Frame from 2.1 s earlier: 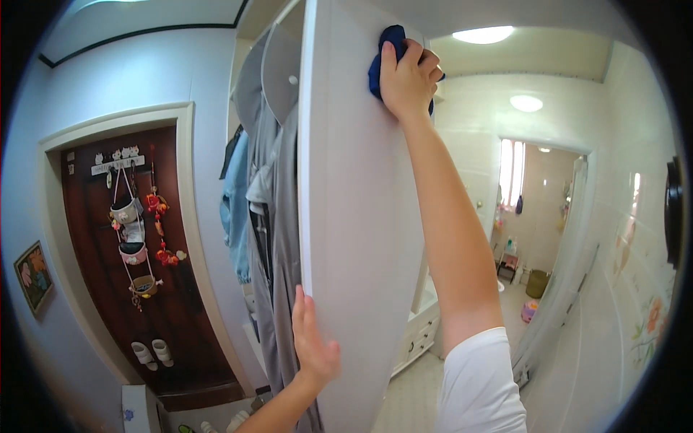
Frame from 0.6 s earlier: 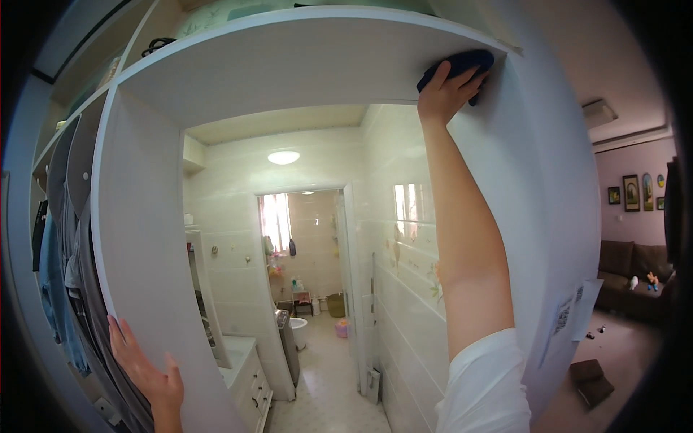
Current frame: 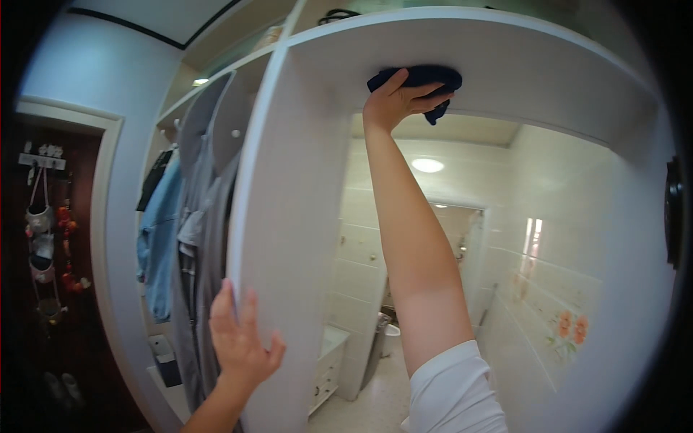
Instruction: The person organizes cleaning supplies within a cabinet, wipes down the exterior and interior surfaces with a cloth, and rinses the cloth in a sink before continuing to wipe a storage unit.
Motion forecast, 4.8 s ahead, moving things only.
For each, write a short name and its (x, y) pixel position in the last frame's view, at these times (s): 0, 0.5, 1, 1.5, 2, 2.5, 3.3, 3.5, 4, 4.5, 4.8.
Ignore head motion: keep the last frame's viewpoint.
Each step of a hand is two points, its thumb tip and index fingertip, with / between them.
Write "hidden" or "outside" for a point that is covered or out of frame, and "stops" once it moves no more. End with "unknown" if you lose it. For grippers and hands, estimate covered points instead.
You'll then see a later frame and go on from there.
blue cleaning cloth: (417, 84) (373, 101) (512, 125) (580, 135) (500, 107) (360, 109) (289, 425) outside (267, 430) outside outside
left hand: (269, 332)/(246, 290) (270, 333)/(248, 290) (257, 327)/(239, 288) (234, 322)/(232, 287) (255, 327)/(248, 290) (263, 333)/(254, 292) (235, 321)/(208, 277) (225, 331)/(198, 291) (242, 399)/(208, 364) (226, 389)/(201, 358) outside/(216, 417)
right hand: (404, 68)/(445, 83) (414, 98)/(396, 92) (534, 108)/(522, 89) (597, 127)/(588, 123) (505, 94)/(517, 118) (352, 99)/(383, 112) (278, 430)/(296, 414) outside/(265, 427) outside/(259, 424) outside outside

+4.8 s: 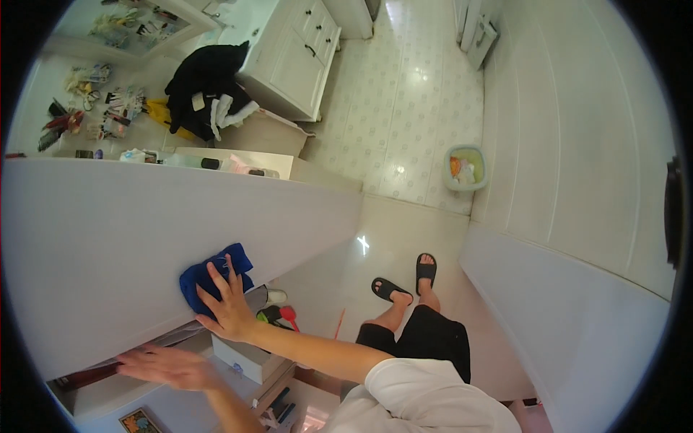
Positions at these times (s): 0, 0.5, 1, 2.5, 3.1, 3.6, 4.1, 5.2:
blue cleaning cloth: (215, 279) (304, 235) (341, 223) (311, 213) (359, 202) (325, 195) (239, 215) (343, 189)
left hand: (155, 377)/(119, 363) (297, 301)/(283, 287) (311, 253)/(318, 247) (320, 249)/(329, 245) (321, 251)/(334, 244) (321, 258)/(331, 253) (306, 266)/(317, 260) (365, 241)/(376, 240)
right hand: (198, 312)/(197, 282) (293, 242)/(304, 228) (331, 227)/(340, 218) (302, 231)/(305, 215) (352, 200)/(357, 194) (308, 211)/(311, 195) (227, 260)/(219, 235) (338, 193)/(339, 188)

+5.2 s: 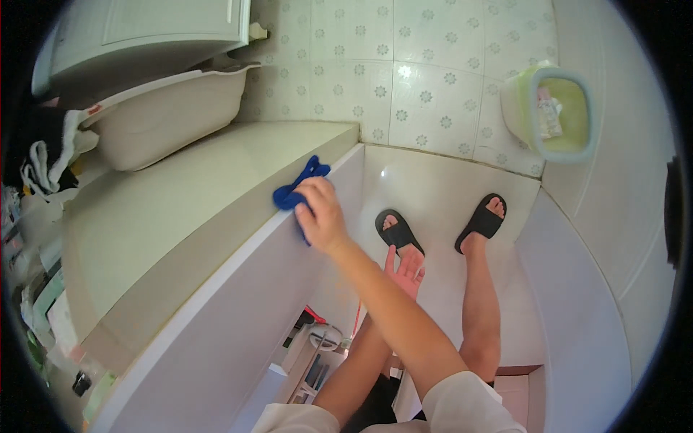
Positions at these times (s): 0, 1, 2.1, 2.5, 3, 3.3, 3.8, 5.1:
blue cleaning cloth: (301, 193) (229, 183) (335, 126) (316, 135) (167, 249) (333, 262) (454, 285) (456, 298)
left hand: (370, 263)/(389, 248) (373, 250)/(389, 237) (364, 252)/(390, 241) (375, 252)/(398, 240) (371, 277)/(396, 263) (243, 301)/(299, 234) (366, 297)/(359, 257) (324, 286)/(328, 273)
right hand: (292, 208)/(293, 193) (218, 237)/(202, 211) (332, 130)/(331, 126) (310, 142)/(317, 148) (186, 258)/(180, 243) (392, 226)/(325, 222) (506, 268)/(489, 230) (600, 254)/(566, 241)

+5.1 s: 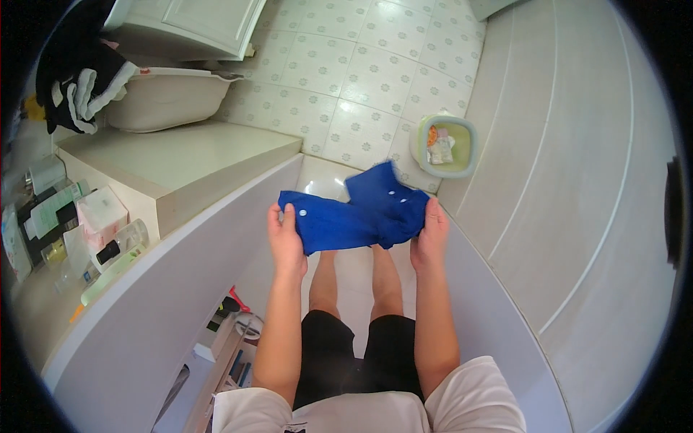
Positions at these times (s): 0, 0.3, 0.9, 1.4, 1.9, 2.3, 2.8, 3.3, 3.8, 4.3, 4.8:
blue cleaning cloth: (355, 214) (382, 212) (372, 206) (369, 207) (362, 186) (369, 198) (384, 194) (364, 198) (380, 214) (386, 210) (356, 182)
left hand: (290, 206)/(292, 203) (315, 221)/(316, 213) (355, 180)/(355, 155) (343, 196)/(331, 175) (314, 212)/(315, 184) (301, 204)/(303, 192) (343, 211)/(320, 168) (322, 224)/(327, 199) (327, 214)/(329, 209) (370, 211)/(373, 209) (370, 222)/(365, 201)
right hand: (433, 200)/(414, 196) (452, 207)/(421, 189) (434, 221)/(407, 195) (398, 228)/(406, 203) (429, 226)/(429, 216) (446, 225)/(456, 221) (422, 217)/(442, 182) (417, 236)/(412, 218) (431, 215)/(432, 208) (368, 250)/(369, 233) (391, 169)/(358, 166)

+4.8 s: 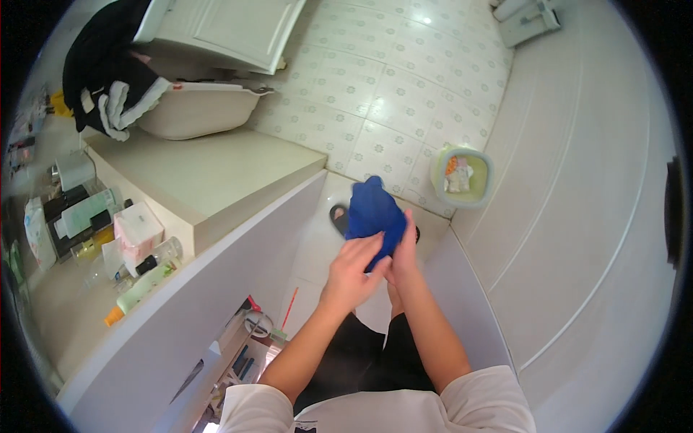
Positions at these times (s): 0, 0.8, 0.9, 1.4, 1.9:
blue cleaning cloth: (375, 219) (196, 190) (214, 180) (282, 153) (290, 159)
left hand: (382, 257)/(380, 239) (274, 234)/(284, 225) (281, 230)/(289, 223) (290, 224)/(293, 219) (300, 208)/(305, 206)
right hand: (407, 209)/(378, 201) (198, 216)/(181, 191) (213, 201)/(200, 180) (277, 157)/(274, 150) (288, 166)/(282, 158)

